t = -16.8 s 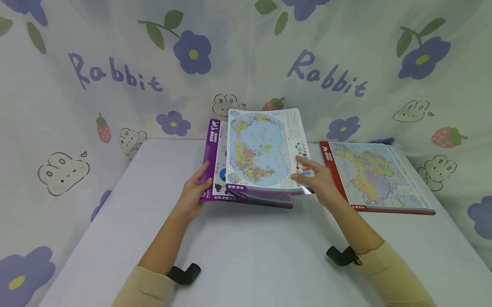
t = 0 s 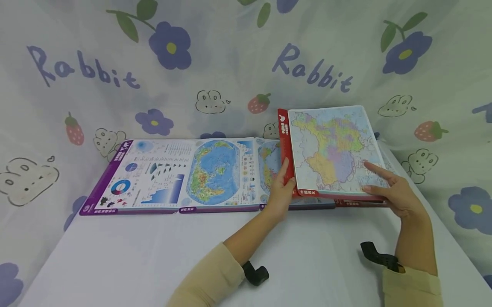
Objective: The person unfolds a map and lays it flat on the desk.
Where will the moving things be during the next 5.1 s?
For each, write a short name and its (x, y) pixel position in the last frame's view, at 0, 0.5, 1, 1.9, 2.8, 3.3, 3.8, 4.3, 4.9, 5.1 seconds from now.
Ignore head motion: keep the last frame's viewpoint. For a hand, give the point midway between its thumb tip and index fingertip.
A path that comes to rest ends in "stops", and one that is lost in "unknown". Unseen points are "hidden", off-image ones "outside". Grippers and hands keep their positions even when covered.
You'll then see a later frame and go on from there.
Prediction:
red-edged folding China map: (330, 151) (317, 145) (294, 147) (264, 145) (258, 150) (252, 154) (245, 154) (259, 161) (255, 166) (258, 169)
left hand: (284, 166) (266, 162) (242, 165) (198, 168) (164, 168) (138, 169) (122, 173) (120, 174) (113, 183) (111, 185)
right hand: (359, 174) (346, 170) (323, 170) (299, 166) (314, 162) (319, 162) (322, 163) (340, 171) (337, 175) (339, 176)

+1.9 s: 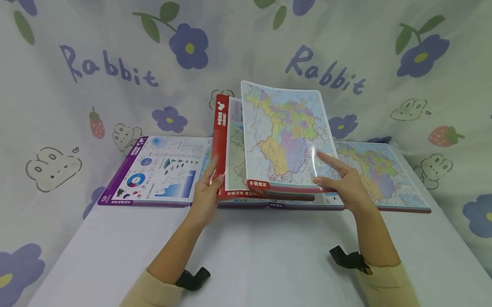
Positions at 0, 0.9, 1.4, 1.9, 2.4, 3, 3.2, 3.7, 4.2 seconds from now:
red-edged folding China map: (275, 143) (270, 148) (264, 152) (257, 152) (270, 159) (266, 164) (268, 167) (261, 168) (252, 174)
left hand: (211, 164) (179, 163) (155, 163) (139, 166) (138, 167) (130, 175) (129, 177) (121, 181) (110, 185)
right hand: (309, 165) (325, 162) (329, 162) (332, 163) (350, 172) (347, 176) (349, 177) (343, 180) (337, 185)

